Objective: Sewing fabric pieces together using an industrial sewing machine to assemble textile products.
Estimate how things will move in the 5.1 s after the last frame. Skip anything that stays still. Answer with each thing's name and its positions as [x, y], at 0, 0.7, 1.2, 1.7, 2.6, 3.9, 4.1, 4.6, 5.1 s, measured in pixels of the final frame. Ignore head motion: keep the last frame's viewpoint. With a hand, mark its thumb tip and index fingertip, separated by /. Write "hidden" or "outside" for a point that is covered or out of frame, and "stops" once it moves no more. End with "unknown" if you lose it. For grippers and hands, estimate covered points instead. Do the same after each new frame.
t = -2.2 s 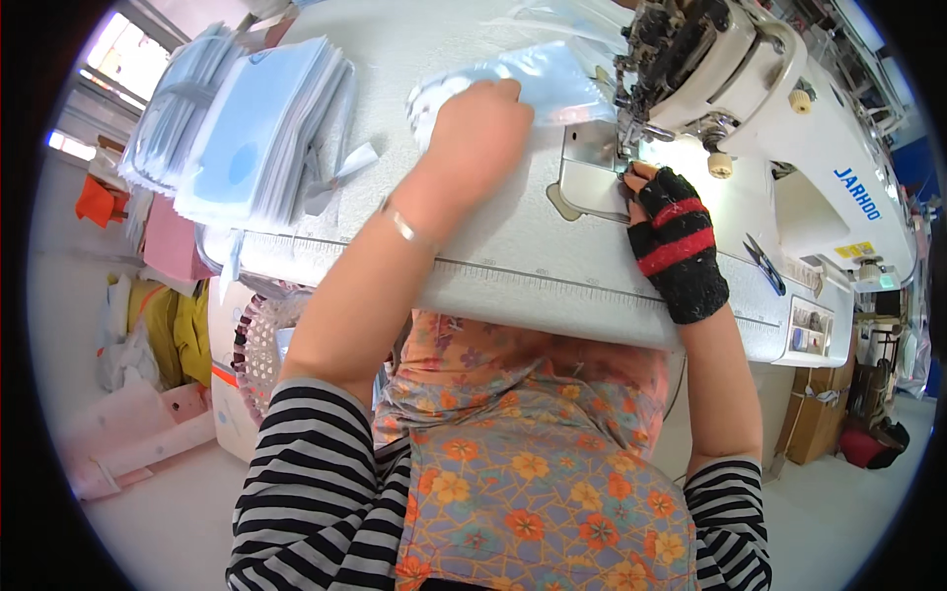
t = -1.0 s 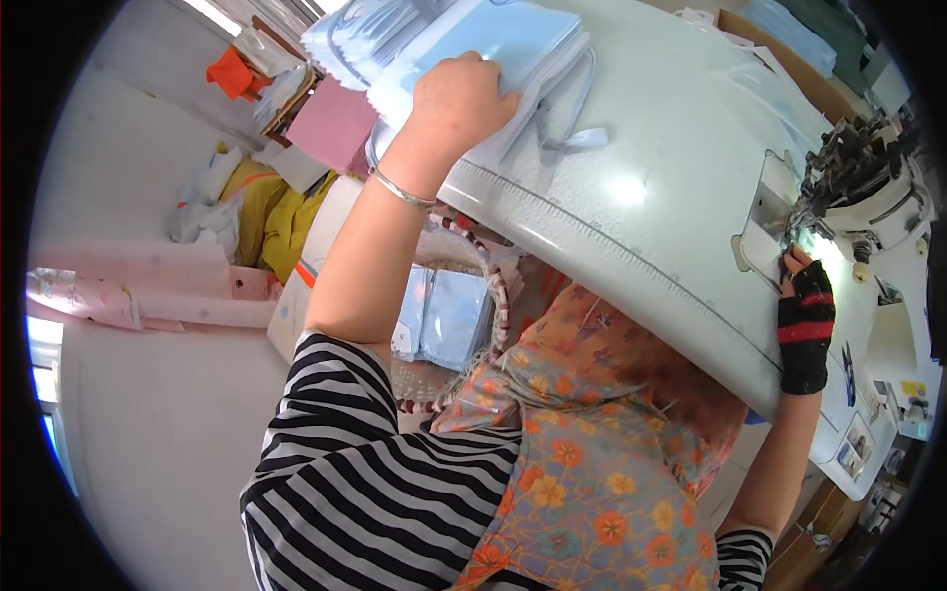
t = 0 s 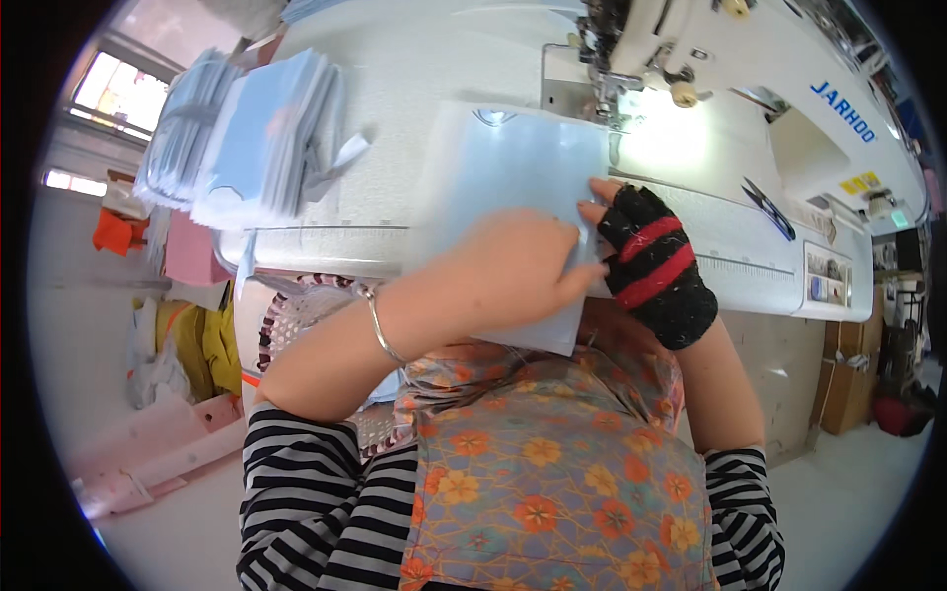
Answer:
light blue plastic pouch with blue circle: [511, 222] [517, 228] [518, 230] [515, 234] [530, 202] [534, 95] [534, 76] [533, 65] [500, 134]
left hand: [561, 261]/[555, 244] [578, 180]/[573, 165] [576, 184]/[574, 166] [575, 202]/[589, 168] [588, 165]/[600, 131] [570, 169]/[590, 152] [568, 151]/[587, 136] [560, 128]/[591, 113] [560, 137]/[563, 126]
right hand: [615, 240]/[587, 206] [615, 196]/[609, 169] [592, 215]/[590, 207] [602, 213]/[600, 199] [626, 174]/[611, 151] [629, 185]/[603, 154] [628, 184]/[604, 147] [626, 172]/[603, 139] [629, 163]/[612, 136]

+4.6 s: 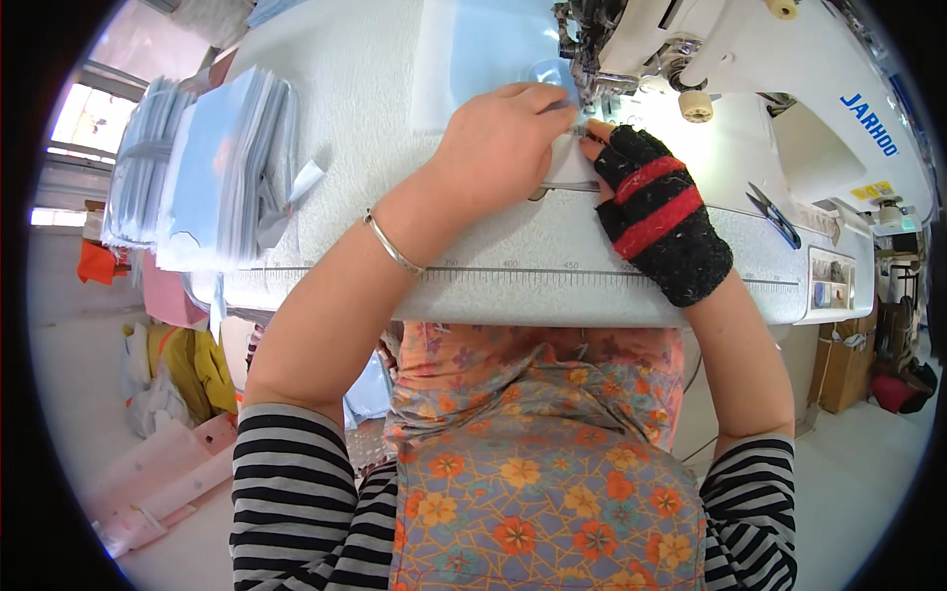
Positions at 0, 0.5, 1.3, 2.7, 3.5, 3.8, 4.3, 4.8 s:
light blue plastic pouch with blue circle: [500, 62] [467, 144] [468, 153] [506, 161] [514, 78] [512, 55] [509, 35] [484, 97]
left hand: [536, 133]/[571, 114] [536, 143]/[539, 130] [560, 160]/[570, 131] [581, 193]/[576, 146] [555, 168]/[570, 144] [549, 141]/[565, 120] [516, 106]/[548, 86] [521, 148]/[543, 118]
right hand: [613, 178]/[586, 143] [616, 166]/[596, 138] [612, 187]/[584, 149] [601, 182]/[591, 145] [599, 190]/[590, 152] [594, 185]/[594, 144] [596, 184]/[592, 144] [601, 171]/[599, 132]

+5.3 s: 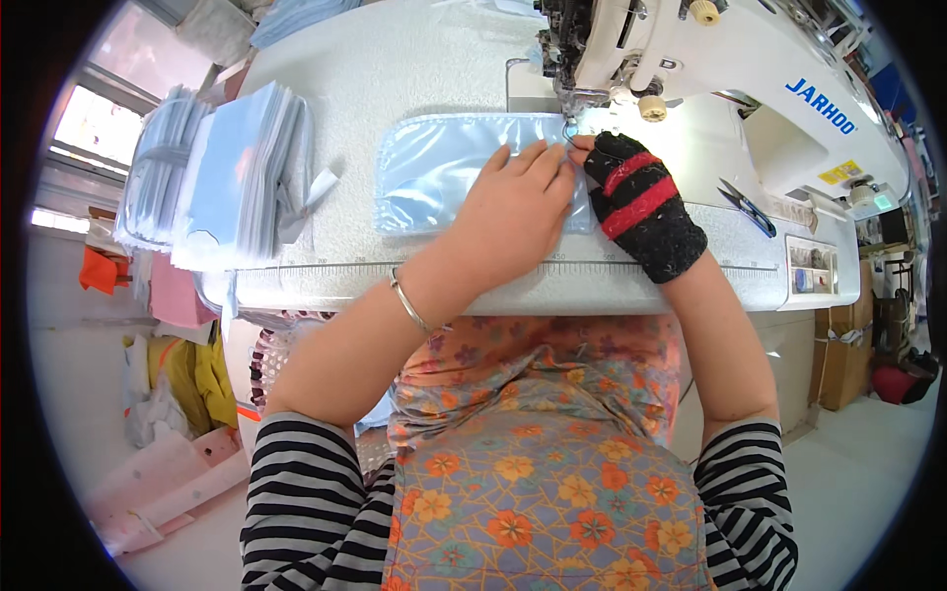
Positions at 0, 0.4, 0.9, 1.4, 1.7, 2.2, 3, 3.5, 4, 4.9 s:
light blue plastic pouch with blue circle: [481, 173] [479, 147] [469, 87] [461, 88] [406, 321] [366, 382] [366, 382] [366, 382] [366, 382] hidden
light blue plastic pouch with pink flower: [225, 173] [225, 173] [225, 173] [225, 173] [225, 173] [228, 168] [234, 161] [234, 162] [241, 164] [484, 237]
left hand: [561, 206]/[565, 171] [546, 192]/[562, 164] [538, 136]/[551, 119] [465, 129]/[468, 116] [392, 377]/[401, 344] [325, 369]/[304, 358] [235, 177]/[232, 187] [237, 186]/[229, 185] [243, 191]/[237, 174] [552, 268]/[543, 233]
right hand: [601, 183]/[571, 156] [600, 185]/[577, 160] [599, 180]/[574, 154] [597, 167]/[583, 158] [617, 156]/[599, 148] [636, 144]/[617, 130] [615, 160]/[600, 150] [614, 163]/[599, 153] [617, 162]/[600, 151] [596, 246]/[565, 226]

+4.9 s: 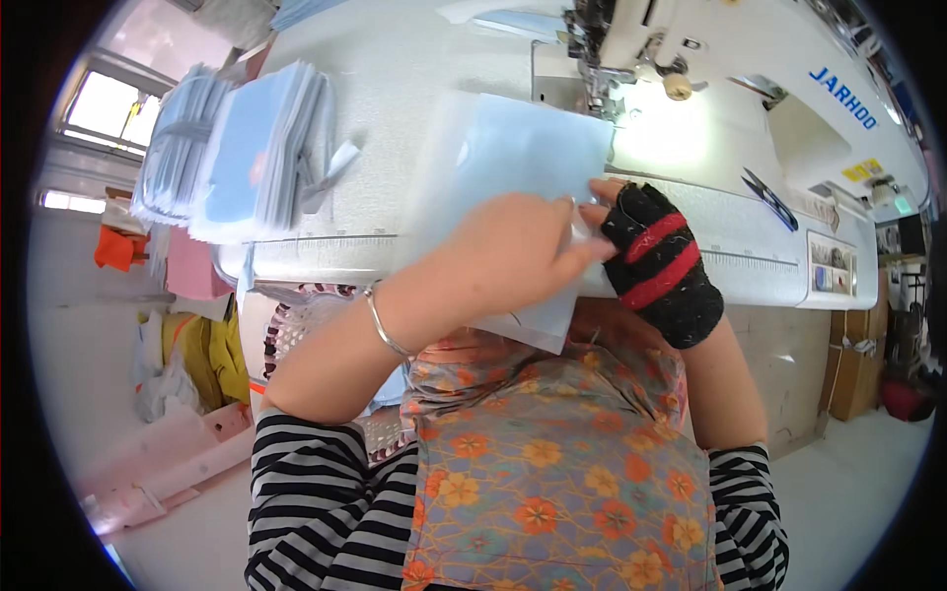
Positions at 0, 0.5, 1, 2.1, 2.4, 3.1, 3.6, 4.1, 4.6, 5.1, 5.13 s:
light blue plastic pouch with pink flower: [511, 214] [508, 220] [505, 221] [502, 231] [501, 229] [512, 230] [527, 208] [529, 201] [530, 177] [523, 104] [524, 100]
left hand: [578, 248]/[570, 212] [563, 187]/[565, 172] [557, 172]/[565, 148] [566, 130]/[572, 102] [566, 125]/[561, 118] [572, 183]/[584, 146] [591, 158]/[606, 118] [589, 152]/[602, 116] [583, 179]/[592, 139] [567, 179]/[586, 155] [567, 174]/[585, 152]
right hand: [622, 229]/[593, 207] [612, 221]/[605, 185] [585, 220]/[572, 200] [575, 223]/[572, 213] [581, 222]/[573, 208] [602, 194]/[596, 183] [626, 152]/[614, 124] [626, 144]/[617, 124] [623, 201]/[600, 182] [630, 201]/[597, 163] [631, 198]/[598, 161]

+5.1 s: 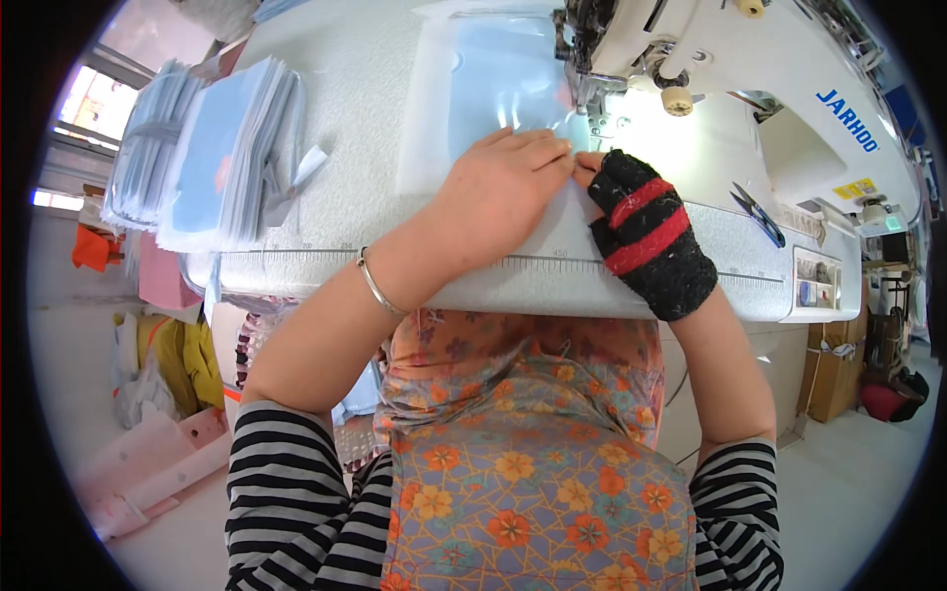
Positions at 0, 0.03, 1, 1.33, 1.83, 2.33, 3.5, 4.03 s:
light blue plastic pouch with pink flower: [499, 106] [500, 102] [494, 60] [457, 134] [467, 155] [464, 157] [477, 160] [501, 167]
left hand: [543, 189]/[563, 164] [543, 183]/[563, 161] [536, 130]/[558, 117] [521, 143]/[541, 131] [563, 167]/[567, 126] [539, 171]/[556, 139] [541, 160]/[554, 127] [560, 197]/[561, 149]
right hand: [609, 212]/[576, 173] [610, 210]/[576, 170] [600, 179]/[575, 150] [606, 161]/[588, 143] [604, 175]/[581, 152] [601, 189]/[575, 155] [588, 180]/[580, 137] [600, 177]/[584, 153]

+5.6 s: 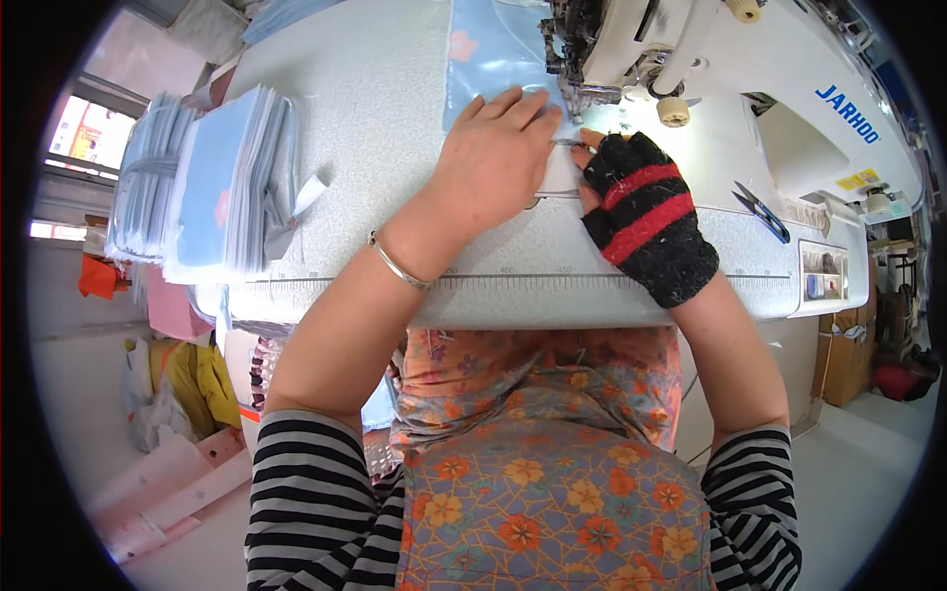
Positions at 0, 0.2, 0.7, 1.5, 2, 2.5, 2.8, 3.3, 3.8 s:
light blue plastic pouch with pink flower: [506, 71] [492, 75] [470, 154] [475, 153] [471, 88] [470, 69] [453, 80] [416, 197] [331, 389]
left hand: [536, 146]/[551, 115] [544, 151]/[548, 117] [553, 177]/[563, 130] [565, 206]/[567, 158] [543, 150]/[562, 130] [487, 107]/[490, 83] [461, 133]/[470, 117] [409, 285]/[415, 256] [361, 396]/[361, 388]
right hand: [594, 191]/[580, 154] [595, 181]/[588, 140] [602, 155]/[595, 115] [611, 196]/[586, 167] [609, 181]/[583, 152] [615, 173]/[593, 155] [615, 168]/[595, 155] [613, 159]/[598, 147] [639, 144]/[617, 127]

